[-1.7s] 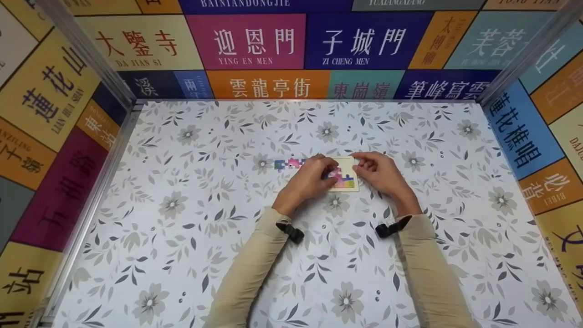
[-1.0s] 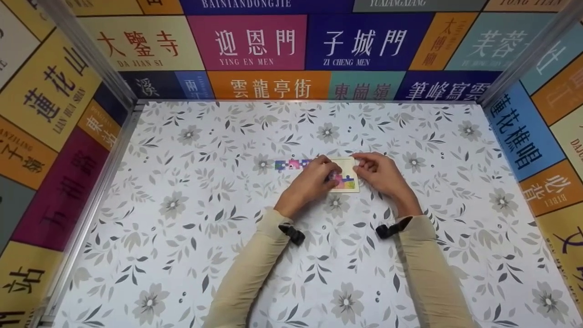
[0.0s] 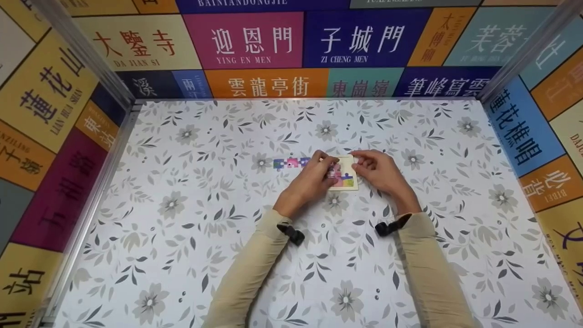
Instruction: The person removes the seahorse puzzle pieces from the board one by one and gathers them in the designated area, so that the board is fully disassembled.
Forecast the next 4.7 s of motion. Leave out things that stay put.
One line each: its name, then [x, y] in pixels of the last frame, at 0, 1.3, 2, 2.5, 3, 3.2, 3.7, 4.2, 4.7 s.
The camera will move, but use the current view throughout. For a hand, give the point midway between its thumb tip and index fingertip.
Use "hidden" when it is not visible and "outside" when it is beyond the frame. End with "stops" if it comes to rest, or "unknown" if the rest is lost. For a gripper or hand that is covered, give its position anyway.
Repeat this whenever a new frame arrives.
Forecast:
pink and white center puzzle piece: [335, 170] [333, 170] [334, 171] [331, 167] [312, 161] [306, 161] [298, 169] [295, 175] [294, 175]
left hand: [344, 165] [341, 164] [339, 166] [337, 159] [316, 153] [309, 153] [301, 163] [297, 172] [297, 173]

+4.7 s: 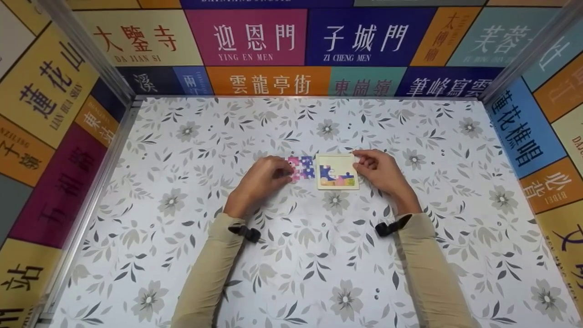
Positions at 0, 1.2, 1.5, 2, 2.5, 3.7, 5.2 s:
left hand: [298, 172] [297, 172] [297, 172] [300, 171] [322, 171] [335, 167] [333, 166]

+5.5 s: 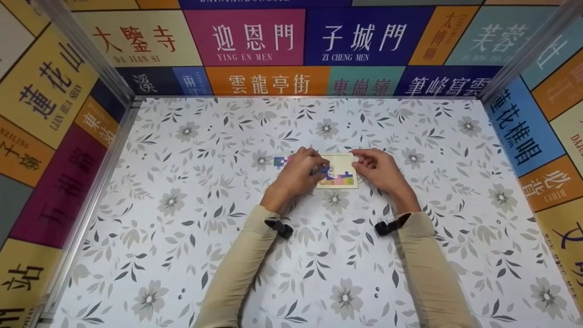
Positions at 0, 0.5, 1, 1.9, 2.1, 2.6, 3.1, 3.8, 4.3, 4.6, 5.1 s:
blue and white edge puzzle piece: [325, 169] [317, 165] [305, 164] [285, 166] [280, 169] [280, 174] stops
left hand: [333, 165] [325, 159] [312, 161] [287, 163] [282, 167] [282, 172] [283, 171] [320, 171] [342, 172] [352, 173] [354, 176]

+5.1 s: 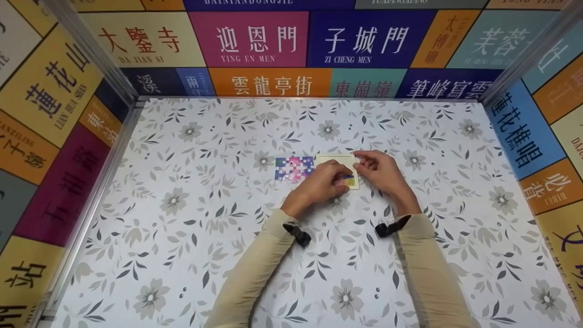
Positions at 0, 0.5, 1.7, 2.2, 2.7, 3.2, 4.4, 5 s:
green and blue corner puzzle piece: [350, 181] [350, 181] [350, 179] [350, 179] [349, 179] [350, 179] [328, 177] [314, 182]
left hand: [355, 177] [355, 177] [355, 175] [353, 173] [353, 173] [353, 171] [334, 171] [321, 177]

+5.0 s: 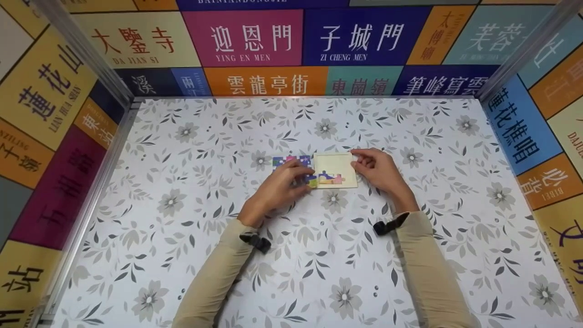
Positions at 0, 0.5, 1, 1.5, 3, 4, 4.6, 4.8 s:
left hand: [318, 176] [315, 181] [314, 182] [327, 179] [343, 173] stops

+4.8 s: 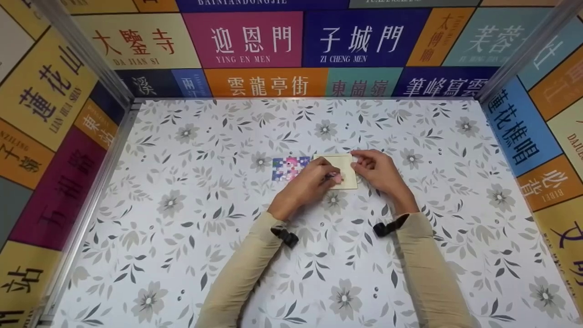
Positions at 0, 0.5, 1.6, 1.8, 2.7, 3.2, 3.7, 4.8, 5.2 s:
pink and orange edge puzzle piece: [336, 179] [326, 173] [296, 178] [296, 181] [294, 189] [295, 189] [296, 189] hidden hidden
left hand: [345, 172] [333, 167] [304, 174] [303, 177] [300, 187] [299, 188] [299, 187] [334, 176] [335, 175]

